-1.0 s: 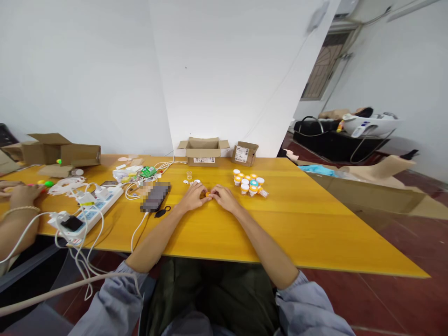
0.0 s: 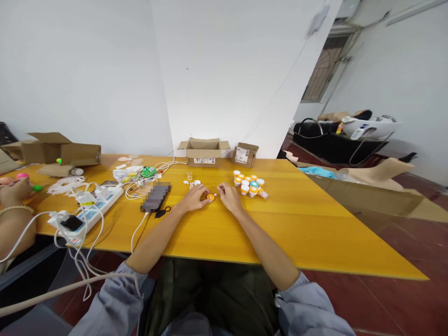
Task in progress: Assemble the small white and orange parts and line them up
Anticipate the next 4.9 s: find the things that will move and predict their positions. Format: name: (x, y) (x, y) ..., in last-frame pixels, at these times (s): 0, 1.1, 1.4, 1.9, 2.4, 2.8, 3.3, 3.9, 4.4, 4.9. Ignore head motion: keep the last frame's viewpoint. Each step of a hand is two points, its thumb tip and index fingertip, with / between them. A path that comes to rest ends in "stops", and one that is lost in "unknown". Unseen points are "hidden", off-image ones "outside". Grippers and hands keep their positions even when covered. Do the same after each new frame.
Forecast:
left hand: (211, 200)/(209, 197) (198, 194)/(206, 193) (198, 192)/(206, 192) (198, 190)/(202, 188) (195, 188)/(199, 189) (198, 190)/(203, 188) (197, 191)/(203, 189) (209, 199)/(211, 198) (207, 194)/(210, 196) (209, 194)/(211, 196)
right hand: (217, 189)/(215, 190) (210, 192)/(204, 191) (209, 196)/(207, 196) (208, 198)/(209, 200) (207, 197)/(208, 200) (204, 203)/(205, 197) (205, 200)/(205, 195) (211, 195)/(212, 195) (208, 196)/(207, 196) (205, 197)/(207, 199)

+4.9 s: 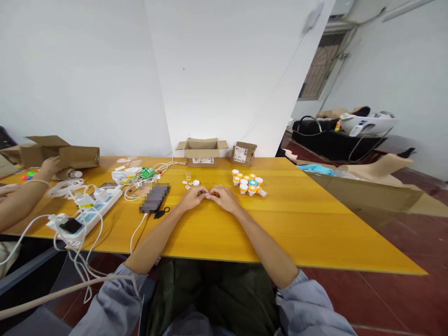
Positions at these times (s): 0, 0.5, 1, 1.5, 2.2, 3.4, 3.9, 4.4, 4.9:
small orange ring part: (208, 196) (208, 196) (210, 196) (209, 195) hidden hidden hidden (189, 183) (189, 183)
left hand: (207, 194)/(210, 196) (207, 193)/(209, 195) (199, 193)/(202, 196) (199, 196)/(207, 193) (205, 195)/(213, 194) (194, 186)/(200, 184) (203, 189)/(209, 181) (226, 198)/(227, 200) (226, 202)/(227, 205)
right hand: (204, 197)/(206, 199) (204, 197)/(206, 198) (207, 196)/(206, 196) (209, 195)/(204, 192) (215, 189)/(211, 187) (212, 192)/(209, 189) (210, 193)/(207, 190) (211, 196)/(208, 189) (211, 193)/(209, 184)

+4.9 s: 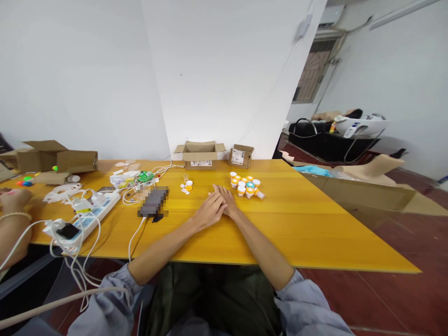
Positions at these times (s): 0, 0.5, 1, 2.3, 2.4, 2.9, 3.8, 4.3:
left hand: (225, 205)/(226, 208) (226, 206)/(223, 210) (197, 191)/(194, 183) (192, 185)/(191, 179) (190, 186)/(190, 180) (182, 188)/(185, 183) stops
right hand: (210, 196)/(208, 186) (210, 195)/(209, 188) (208, 194)/(209, 188) (208, 195)/(208, 189) (209, 195)/(209, 189) (220, 189)/(217, 185) stops

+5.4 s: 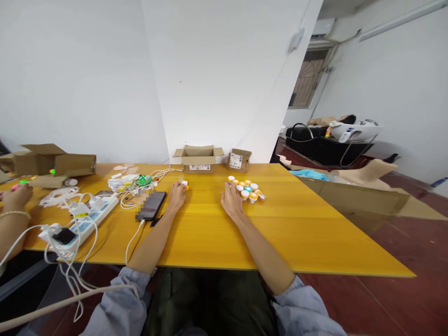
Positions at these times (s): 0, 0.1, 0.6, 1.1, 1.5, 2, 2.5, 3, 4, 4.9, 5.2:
white and orange cap assembly: hidden hidden (221, 190) (214, 194) (209, 196) stops
left hand: (183, 191)/(186, 191) (182, 191)/(186, 191) (188, 191)/(192, 188) (215, 201)/(216, 192) (212, 198)/(211, 194) (208, 195)/(208, 190) (207, 192)/(208, 195) stops
right hand: (224, 194)/(222, 185) (223, 193)/(222, 184) (218, 193)/(216, 184) (213, 201)/(209, 189) (207, 202)/(208, 190) (205, 196)/(209, 194) stops

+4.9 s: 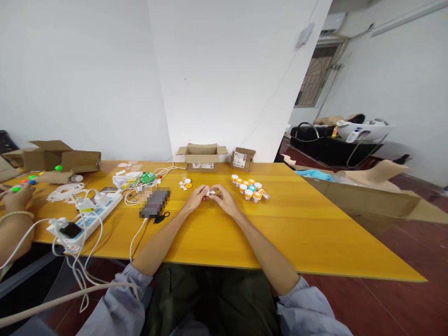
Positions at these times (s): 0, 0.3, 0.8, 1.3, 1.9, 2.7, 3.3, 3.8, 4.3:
white and orange cap assembly: (211, 192) (210, 193) (205, 190) (202, 184) (200, 182) (208, 191) (211, 194) stops
clear plastic cup: hidden hidden (209, 189) (202, 188) (200, 185) (201, 180) stops
left hand: (211, 187)/(207, 195) (211, 188)/(208, 194) (205, 183)/(204, 192) (201, 182)/(200, 185) (200, 184)/(195, 185) (211, 194)/(205, 190) (216, 197)/(209, 195) (212, 195)/(212, 195) (211, 195)/(211, 197)

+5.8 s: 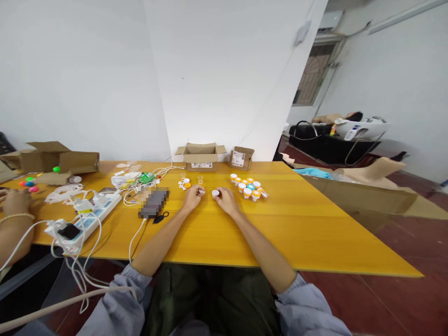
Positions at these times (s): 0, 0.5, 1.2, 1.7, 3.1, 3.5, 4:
left hand: (205, 194)/(203, 192) (210, 191)/(208, 192) (212, 193)/(210, 191) (213, 195)/(211, 193) (209, 189)/(209, 194) (212, 192)/(210, 192) (214, 196)/(213, 192)

